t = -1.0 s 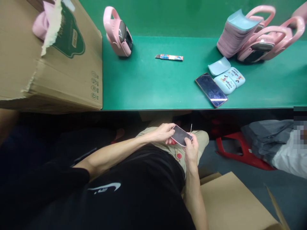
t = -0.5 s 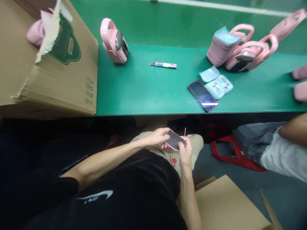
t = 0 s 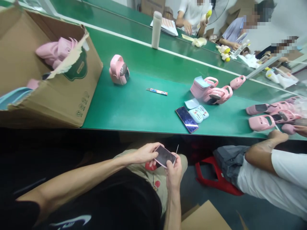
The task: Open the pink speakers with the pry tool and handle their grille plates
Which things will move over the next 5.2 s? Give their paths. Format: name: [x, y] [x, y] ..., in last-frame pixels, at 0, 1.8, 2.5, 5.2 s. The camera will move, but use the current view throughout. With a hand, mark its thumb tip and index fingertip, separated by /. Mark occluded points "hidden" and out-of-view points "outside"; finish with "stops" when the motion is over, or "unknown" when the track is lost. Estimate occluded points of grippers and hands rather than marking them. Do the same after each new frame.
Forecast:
pink-rimmed dark grille plate: [165, 157] [169, 153] [171, 147] [213, 106]
thin white-handled pry tool: hidden hidden [183, 152] [212, 113]
left hand: [158, 157]/[165, 152] [164, 146]/[169, 146] [165, 140]/[169, 140] [152, 117]/[147, 122]

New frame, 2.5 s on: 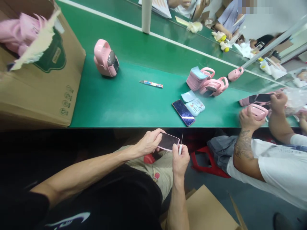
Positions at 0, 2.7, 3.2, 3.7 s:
pink-rimmed dark grille plate: [168, 142] [209, 99] stops
thin white-handled pry tool: [181, 146] [207, 106] [210, 106] hidden
left hand: [163, 136]/[167, 135] [148, 113]/[143, 118] unknown
right hand: [175, 144]/[176, 148] [204, 104]/[206, 102] [207, 104]/[207, 105] [207, 104]/[207, 105]

